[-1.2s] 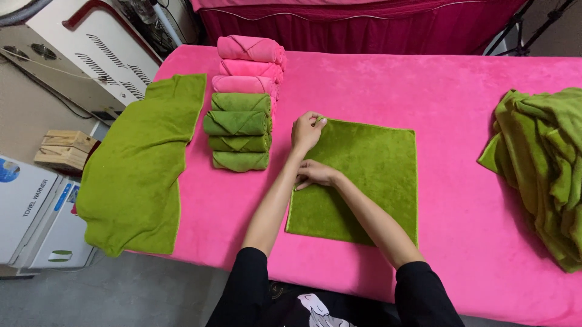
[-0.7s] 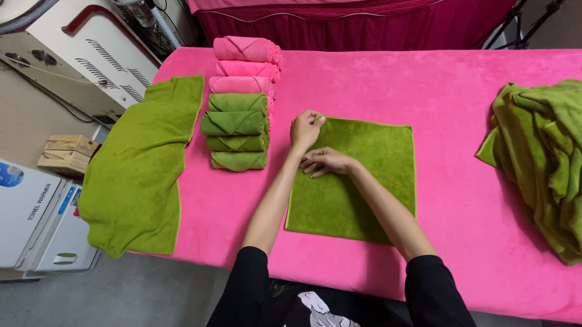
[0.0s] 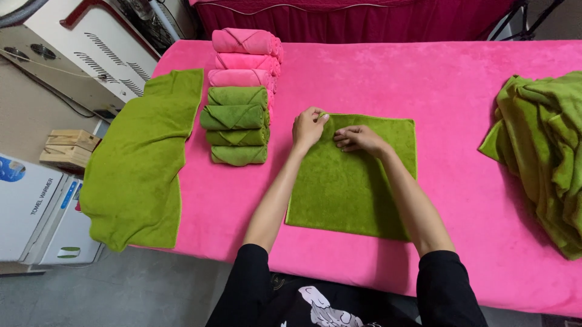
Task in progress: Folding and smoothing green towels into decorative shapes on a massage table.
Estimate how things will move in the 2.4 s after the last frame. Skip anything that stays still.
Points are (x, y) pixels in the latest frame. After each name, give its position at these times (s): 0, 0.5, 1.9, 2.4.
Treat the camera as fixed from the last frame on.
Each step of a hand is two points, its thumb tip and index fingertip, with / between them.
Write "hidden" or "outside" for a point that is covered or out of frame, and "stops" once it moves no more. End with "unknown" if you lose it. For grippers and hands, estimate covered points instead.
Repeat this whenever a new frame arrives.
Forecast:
left hand: (325, 117)/(324, 114) (334, 120)/(333, 118) (365, 181)/(371, 178) (363, 184)/(371, 177)
right hand: (338, 130)/(334, 132) (362, 120)/(361, 117) (380, 118)/(378, 115) (382, 118)/(380, 113)

